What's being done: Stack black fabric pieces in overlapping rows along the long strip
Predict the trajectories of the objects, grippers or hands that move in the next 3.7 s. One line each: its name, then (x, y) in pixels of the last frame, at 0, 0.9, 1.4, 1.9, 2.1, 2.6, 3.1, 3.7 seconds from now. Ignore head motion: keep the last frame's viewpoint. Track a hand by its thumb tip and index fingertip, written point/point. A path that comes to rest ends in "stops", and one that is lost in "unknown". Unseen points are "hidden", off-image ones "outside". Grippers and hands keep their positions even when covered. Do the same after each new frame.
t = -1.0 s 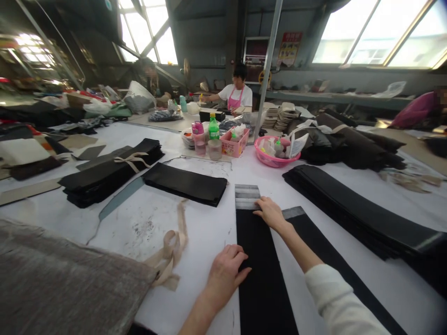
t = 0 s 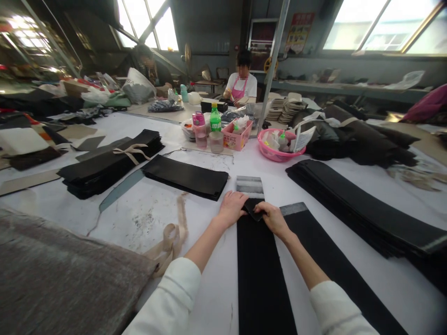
black fabric strip with pale glued end: (261, 270) (259, 290) (265, 301) (268, 313) stops
black fabric strip with gray glued end: (334, 262) (334, 262) (334, 262) (334, 262) (334, 262) (334, 262) (351, 296) (352, 289)
left hand: (247, 212)/(250, 201) (247, 227)/(243, 217) (255, 271)/(264, 262) (256, 305)/(269, 300) (256, 305)/(270, 302) (255, 305)/(269, 299) (275, 271)/(283, 263) (294, 226)/(298, 217)
right hand: (262, 214)/(257, 215) outside/(266, 320) unknown

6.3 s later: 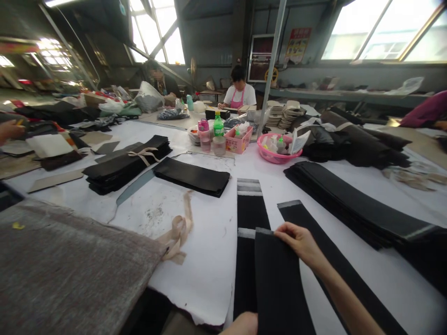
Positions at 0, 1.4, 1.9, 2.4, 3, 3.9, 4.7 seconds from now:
black fabric strip with gray glued end: (281, 290) (261, 282) (258, 279) (258, 276) (257, 273) stops
right hand: (276, 231)/(278, 237) (271, 239)/(276, 247) (265, 237)/(268, 244) (269, 234)/(269, 244) stops

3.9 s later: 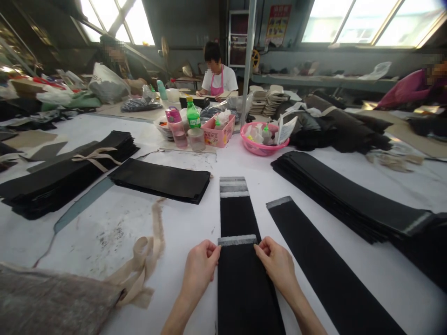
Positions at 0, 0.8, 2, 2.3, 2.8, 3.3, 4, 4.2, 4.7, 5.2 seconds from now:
black fabric strip with pale glued end: (237, 237) (237, 237) (237, 237) (237, 237) (237, 237) (233, 244) (239, 245) stops
black fabric strip with gray glued end: (246, 295) (248, 296) (249, 300) (252, 308) stops
left hand: (220, 244)/(218, 256) (219, 244)/(217, 257) (221, 259)/(235, 243) (224, 261)/(237, 245) (224, 261)/(230, 246) (222, 254)/(225, 244) (234, 248)/(235, 248) (235, 247)/(235, 248) (235, 248)/(239, 245) (234, 249)/(239, 244)
right hand: (258, 246)/(261, 254) (257, 244)/(261, 254) (261, 248)/(262, 249) (252, 266)/(241, 250) (268, 265)/(264, 251) (243, 243)/(242, 242) (244, 245)/(241, 243) (245, 246)/(243, 246) (248, 247)/(241, 248) (248, 246)/(244, 246)

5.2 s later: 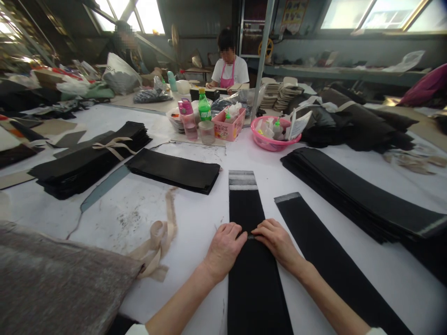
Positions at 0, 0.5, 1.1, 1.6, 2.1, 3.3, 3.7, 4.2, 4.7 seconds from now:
black fabric strip with pale glued end: (250, 235) (250, 236) (249, 236) (248, 236) (247, 236) (250, 237) (254, 239) (257, 237) (263, 238)
left hand: (243, 238)/(248, 234) (244, 240)/(250, 234) (242, 238)/(246, 234) (242, 240)/(247, 234) (238, 240)/(244, 233) (238, 245)/(245, 235) (241, 247)/(250, 236) (245, 248)/(256, 237) (251, 248)/(262, 237)
right hand: (257, 236)/(253, 235) (258, 238)/(251, 237) (261, 237)/(252, 236) (261, 238)/(250, 234) (262, 238)/(251, 236) (263, 240)/(254, 238) (265, 240)/(260, 241) (272, 241)/(261, 241) (275, 242)/(266, 241)

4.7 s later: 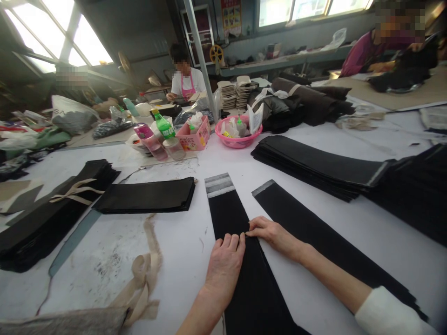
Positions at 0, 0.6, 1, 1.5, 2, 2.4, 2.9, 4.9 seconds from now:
black fabric strip with pale glued end: (245, 234) (248, 233) (251, 233) (238, 240) (238, 240) (231, 244) (235, 253) (323, 161)
black fabric strip with gray glued end: (255, 288) (255, 288) (255, 288) (255, 288) (255, 288) (256, 296) (255, 305) (324, 158)
left hand: (235, 249)/(243, 234) (237, 248)/(246, 233) (240, 247)/(250, 233) (227, 252)/(234, 238) (210, 262)/(217, 247) (208, 263)/(215, 253) (221, 259)/(224, 266) (215, 262)/(216, 259)
right hand: (254, 235)/(246, 237) (255, 234)/(251, 237) (262, 233)/(252, 235) (251, 244)/(241, 234) (252, 243)/(245, 233) (239, 240)/(238, 238) (239, 255)/(239, 256) (381, 164)/(391, 156)

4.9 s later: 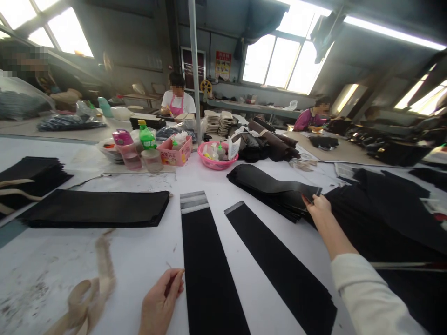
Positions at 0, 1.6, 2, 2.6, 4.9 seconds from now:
black fabric strip with pale glued end: (210, 270) (210, 270) (193, 245) (192, 274) hidden
left hand: (184, 277)/(184, 276) (202, 285)/(196, 282) (203, 284)/(196, 280) (188, 287)/(189, 278) unknown
right hand: (311, 196)/(315, 191) (207, 216)/(204, 210) (202, 212)/(199, 209) (199, 229)/(197, 227) (238, 215)/(234, 213)

